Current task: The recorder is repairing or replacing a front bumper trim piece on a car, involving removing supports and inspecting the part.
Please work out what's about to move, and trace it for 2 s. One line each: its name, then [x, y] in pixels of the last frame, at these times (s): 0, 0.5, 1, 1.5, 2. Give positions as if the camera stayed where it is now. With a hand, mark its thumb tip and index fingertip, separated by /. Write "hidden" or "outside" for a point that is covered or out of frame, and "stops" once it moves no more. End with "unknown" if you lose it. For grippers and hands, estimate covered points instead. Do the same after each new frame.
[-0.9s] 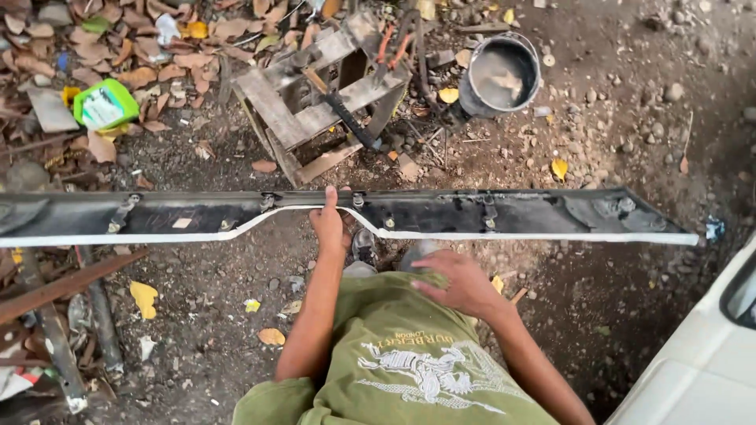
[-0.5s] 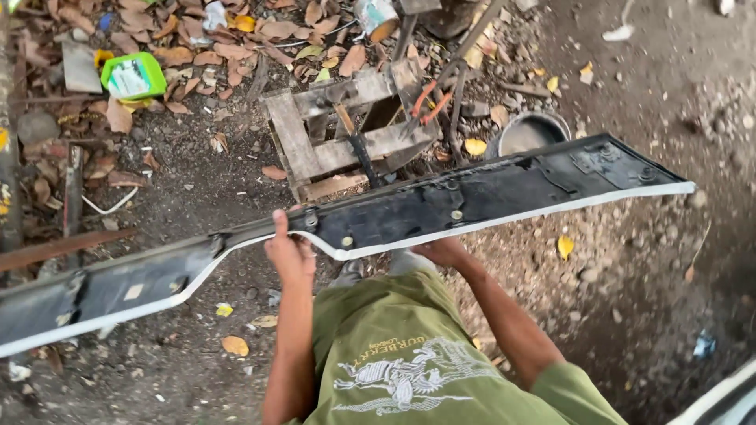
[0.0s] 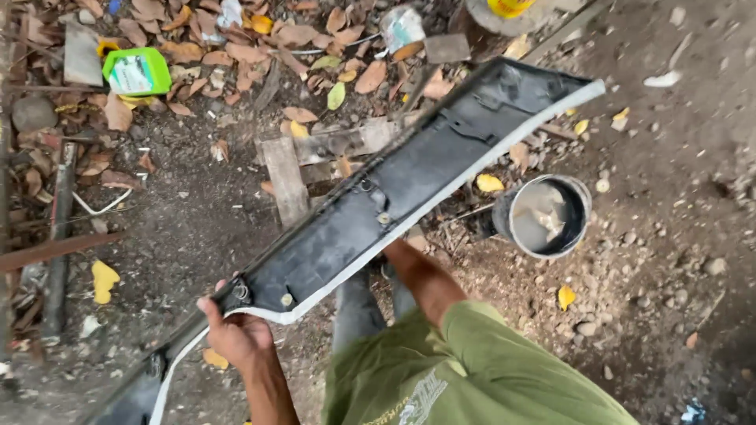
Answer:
long white and black bumper trim: [219, 307] [180, 354] [190, 350] [261, 268] [286, 230]
hammer with black-wrapped wooden handle: [345, 169] [412, 170] [448, 179] [465, 303] [492, 377]
orange-handled pliers: [429, 129] [429, 129] [457, 147] [464, 289] [470, 408]
left hand: [201, 307]/[215, 295] [161, 360]/[174, 350] [178, 345]/[185, 340] [249, 266]/[259, 262] [293, 213]/[303, 229]
right hand: [381, 203]/[384, 195] [432, 192]/[427, 190] [430, 198]/[431, 199] [458, 289]/[456, 277] [492, 345]/[501, 342]

